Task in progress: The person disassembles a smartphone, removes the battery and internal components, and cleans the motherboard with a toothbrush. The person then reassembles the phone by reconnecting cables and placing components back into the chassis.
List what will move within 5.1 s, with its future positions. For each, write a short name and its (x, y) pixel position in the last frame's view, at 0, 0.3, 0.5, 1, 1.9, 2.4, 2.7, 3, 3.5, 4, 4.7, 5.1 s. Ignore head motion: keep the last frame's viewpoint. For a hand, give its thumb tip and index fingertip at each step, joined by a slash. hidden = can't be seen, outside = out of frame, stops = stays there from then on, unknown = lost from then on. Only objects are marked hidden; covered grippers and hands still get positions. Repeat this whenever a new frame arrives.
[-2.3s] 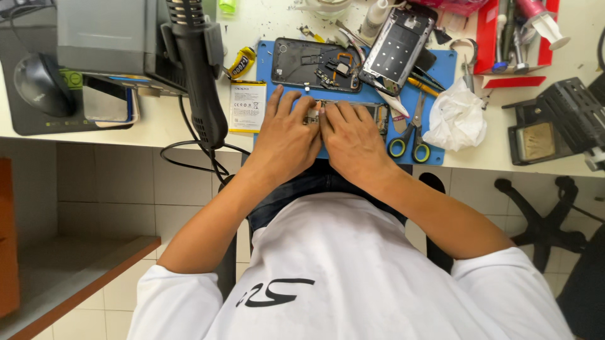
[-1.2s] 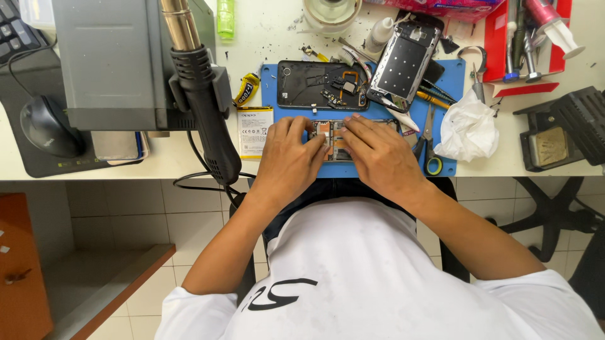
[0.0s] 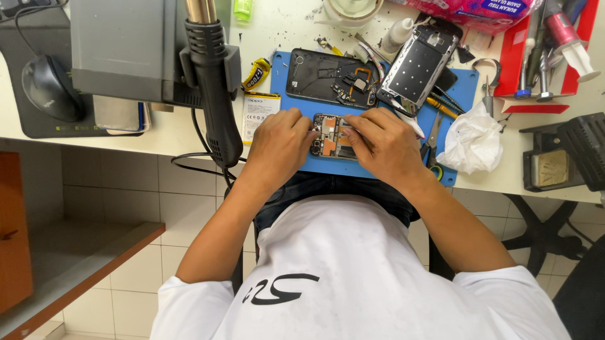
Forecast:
black and silver phone screen frame: (419, 65) (419, 65) (419, 65) (419, 65) (419, 65) (419, 65) (419, 65) (419, 65) (419, 65) (419, 65) (420, 67) (434, 71)
left hand: (313, 132)/(306, 130) (312, 134)/(307, 133) (312, 135)/(306, 134) (307, 145)/(313, 138) (308, 144)/(312, 138) (308, 142)/(310, 138) (310, 141)/(313, 136) (324, 132)/(325, 125) (359, 161)/(365, 130) (349, 166)/(354, 137) stops
right hand: (346, 126)/(346, 121) (339, 135)/(339, 130) (336, 137)/(334, 133) (329, 143)/(325, 134) (325, 146)/(323, 139) (326, 143)/(325, 139) (328, 144)/(326, 140) (352, 139)/(346, 134) (415, 140)/(416, 133) (408, 134)/(407, 132) (404, 114)/(411, 102) (435, 121)/(439, 116)

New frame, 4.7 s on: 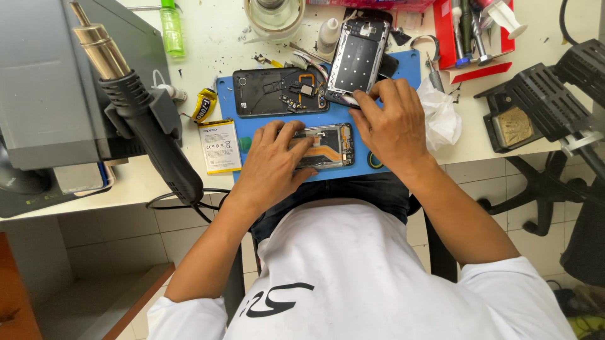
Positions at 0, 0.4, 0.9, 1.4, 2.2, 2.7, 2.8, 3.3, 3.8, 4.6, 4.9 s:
black and silver phone screen frame: (358, 59) (372, 59) stops
small black speaker module: (305, 90) (305, 90) (304, 89) (332, 85) (367, 124) (371, 127) (368, 126) (333, 115) (329, 121) stops
small black circuit board: (292, 104) (292, 104) (292, 104) (292, 104) (292, 104) (292, 104) (292, 104) (292, 104) (288, 95) (279, 78) (273, 81)
left hand: (311, 171)/(311, 141) (316, 169)/(314, 141) (305, 154)/(300, 135) (299, 149)/(299, 133) (324, 154)/(323, 135) (326, 165)/(323, 132) (324, 165)/(323, 132) (315, 167)/(305, 139) (296, 115)/(291, 101) (274, 80)/(285, 71) (260, 82)/(274, 64)
right hand: (356, 107)/(357, 95) (387, 107)/(388, 101) (308, 96)/(310, 88) (337, 88)/(332, 84) (371, 121)/(368, 109) (372, 128)/(368, 113) (370, 129)/(365, 112) (336, 119)/(329, 112) (336, 129)/(335, 119) (356, 104)/(357, 97) (338, 100)/(346, 93)

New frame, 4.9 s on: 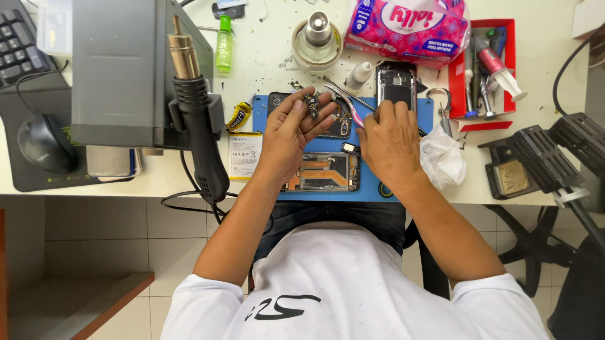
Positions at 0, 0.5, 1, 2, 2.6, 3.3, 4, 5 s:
pink and white toothbrush: (354, 111) (361, 104) (369, 103) (369, 107) (366, 109) (354, 54) (337, 58) (325, 109)
small black circuit board: (311, 104) (305, 103) (309, 102) (313, 98) (311, 96) (301, 93) (303, 93) (287, 75)
left hand: (301, 103)/(315, 89) (298, 105)/(309, 87) (301, 104)/(311, 85) (305, 99)/(309, 84) (296, 95)/(307, 81) (291, 92)/(294, 82) (293, 91)/(298, 75) (277, 65)/(286, 52)
right hand: (362, 130)/(370, 125) (362, 126)/(367, 127) (366, 126)/(374, 129) (362, 129)/(369, 132) (360, 130)/(368, 135) (362, 82)/(359, 65) (345, 81)/(339, 68) (347, 126)/(340, 114)

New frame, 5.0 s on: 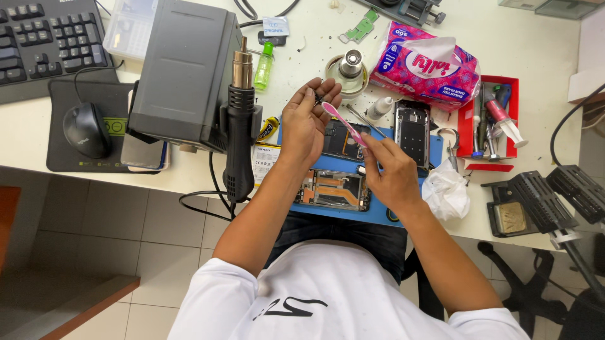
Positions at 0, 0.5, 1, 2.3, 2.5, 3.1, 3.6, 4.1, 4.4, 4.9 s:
pink and white toothbrush: (352, 130) (347, 118) (372, 119) (363, 110) (358, 113) (357, 116) (346, 128) (340, 129) (355, 108) (347, 110)
small black circuit board: (318, 98) (323, 103) (315, 102) (335, 126) (338, 128) (347, 135) (341, 134) (336, 133) (333, 132) (322, 127)
left hand: (310, 89)/(320, 79) (310, 92)/(324, 85) (301, 94)/(312, 83) (326, 121)/(337, 112) (329, 124)/(339, 111) (339, 134)/(347, 115) (340, 135)/(346, 117) (336, 131)/(343, 118) (322, 128)/(331, 116) (312, 120)/(320, 115)
right hand: (366, 149)/(361, 138) (362, 138)/(358, 123) (383, 138)/(380, 125) (348, 134)/(349, 134) (348, 130)/(347, 132) (353, 136)/(349, 141) (350, 136)/(348, 131) (343, 136)/(345, 134) (348, 134)/(342, 138) (349, 135)/(345, 138)

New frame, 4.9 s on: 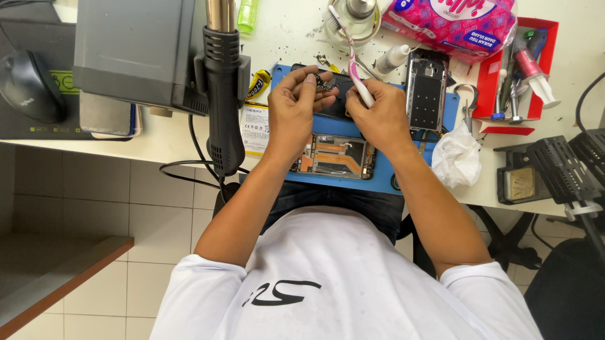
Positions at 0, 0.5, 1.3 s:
pink and white toothbrush: (353, 62) (365, 76) (356, 86)
small black circuit board: (322, 84) (321, 62) (327, 72)
left hand: (311, 77)/(320, 69) (311, 56)/(315, 50) (321, 64)/(339, 46)
right hand: (353, 94)/(348, 97) (377, 103)/(366, 99) (370, 106)/(362, 92)

